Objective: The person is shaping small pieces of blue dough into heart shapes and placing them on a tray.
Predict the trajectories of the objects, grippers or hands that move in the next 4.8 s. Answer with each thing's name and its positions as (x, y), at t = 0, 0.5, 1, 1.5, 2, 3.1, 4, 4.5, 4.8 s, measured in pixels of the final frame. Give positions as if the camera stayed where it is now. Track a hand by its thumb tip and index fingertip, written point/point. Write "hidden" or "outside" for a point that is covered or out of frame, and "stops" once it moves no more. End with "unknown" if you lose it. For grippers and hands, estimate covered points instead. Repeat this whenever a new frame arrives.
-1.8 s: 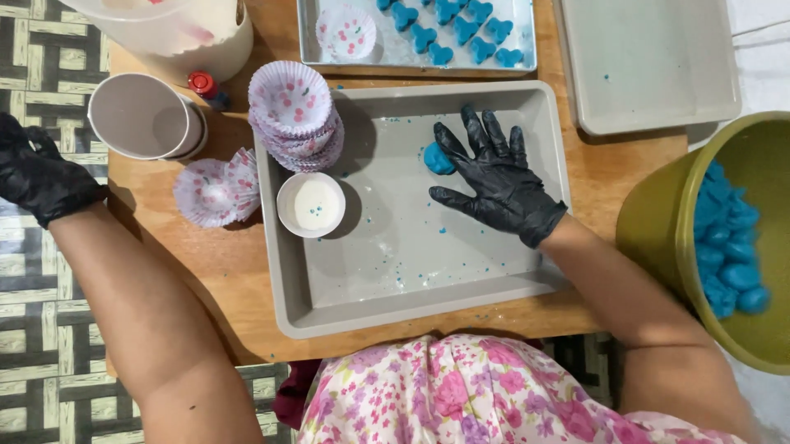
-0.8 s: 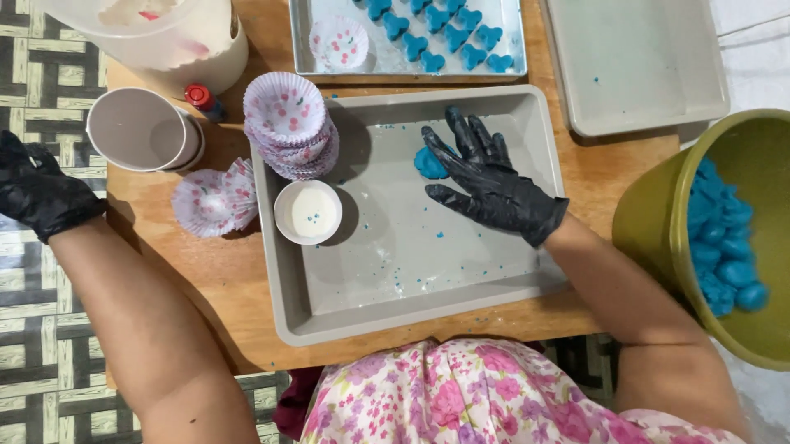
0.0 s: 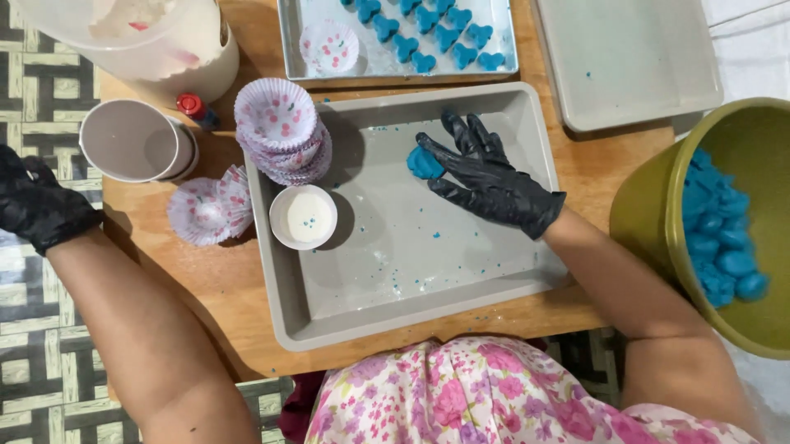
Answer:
right hand: (431, 181)/(418, 137) (442, 188)/(433, 134) (420, 200)/(422, 136) (419, 193)/(415, 135) (415, 197)/(409, 135) (411, 210)/(407, 139) (420, 195)/(413, 136) (439, 182)/(438, 125) (429, 190)/(432, 126)

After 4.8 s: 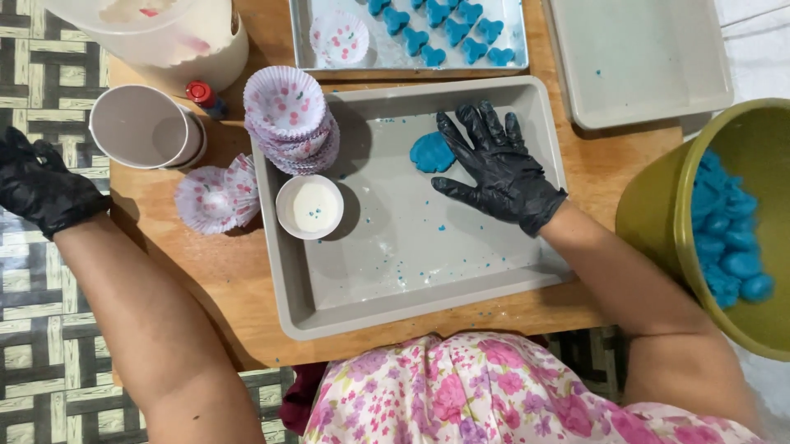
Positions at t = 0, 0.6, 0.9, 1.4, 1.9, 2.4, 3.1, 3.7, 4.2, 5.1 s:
right hand: (438, 183)/(441, 119) (428, 188)/(435, 120) (427, 192)/(431, 123) (422, 193)/(424, 121) (419, 197)/(417, 128) (413, 202)/(408, 134) (429, 185)/(434, 116) (427, 189)/(430, 122) (423, 191)/(427, 121) (420, 192)/(416, 132)

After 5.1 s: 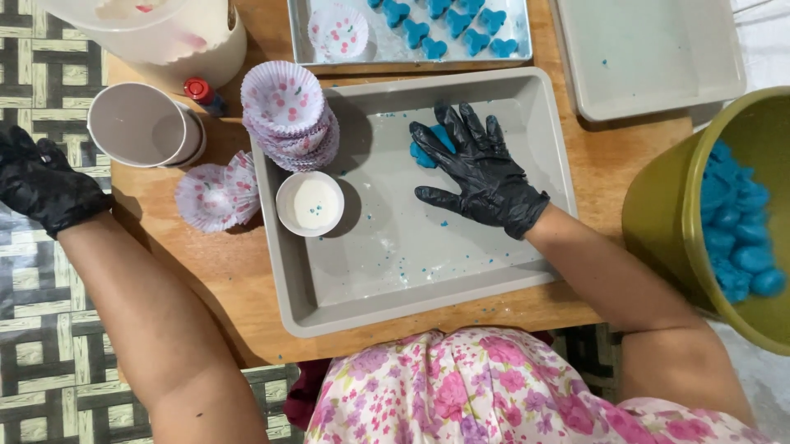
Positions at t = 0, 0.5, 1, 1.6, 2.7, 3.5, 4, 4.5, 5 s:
piece of blue dough: (431, 147) (430, 149) (437, 145) (479, 132) stops
small metal dough cutter: hidden hidden hidden (464, 158) (468, 136) (460, 136) stops
left hand: outside outside outside (477, 173)/(472, 121) (481, 146)/(473, 97) (476, 144)/(459, 104) (467, 148)/(456, 115) (465, 144)/(459, 117) (468, 142)/(468, 119)
right hand: (420, 192)/(415, 130) (430, 178)/(435, 114) (426, 183)/(431, 115) (520, 169)/(524, 124) (517, 173)/(523, 131) stops

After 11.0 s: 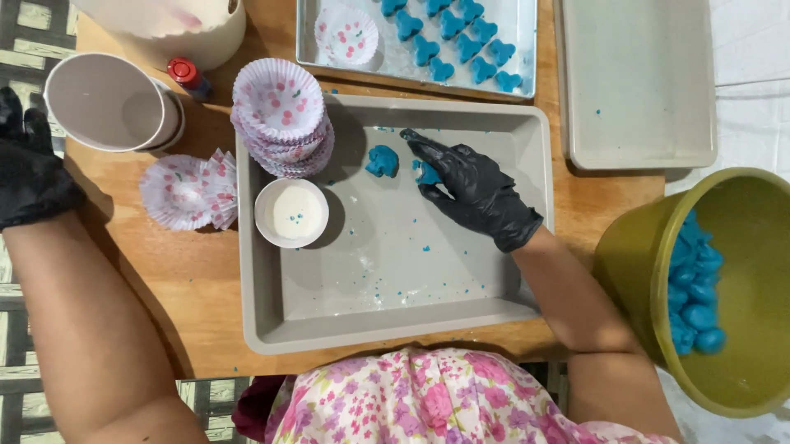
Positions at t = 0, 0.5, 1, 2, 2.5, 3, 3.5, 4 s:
piece of blue dough: (426, 173) (427, 171) (429, 179) (434, 177) (428, 185) (517, 204) (495, 188) (456, 177)
small metal dough cutter: (426, 174) (427, 172) (432, 181) (436, 180) (429, 186) (525, 201) (495, 185) (456, 177)
right hand: (417, 182)/(405, 138) (417, 183)/(414, 139) (415, 175)/(416, 132) (429, 180)/(417, 138) (424, 190)/(406, 150) (537, 221)/(515, 100) (483, 195)/(498, 120) (469, 191)/(480, 122)

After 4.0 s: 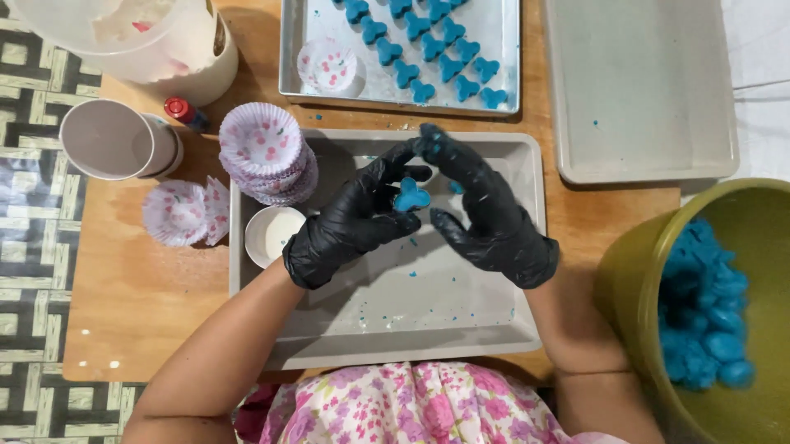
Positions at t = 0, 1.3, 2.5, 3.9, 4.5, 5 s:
piece of blue dough: (411, 196) (421, 228) (417, 228) (426, 229) stops
small metal dough cutter: (411, 196) (419, 226) hidden (424, 230) stops
left hand: (419, 226)/(415, 151) (439, 229)/(441, 182) (444, 220)/(443, 186) (426, 199)/(446, 184) (437, 208)/(452, 186) (436, 241)/(444, 189)
right hand: (413, 211)/(419, 145) (427, 194)/(425, 137) (461, 212)/(462, 169) (429, 221)/(427, 148) (425, 226)/(426, 149) (428, 222)/(422, 138)

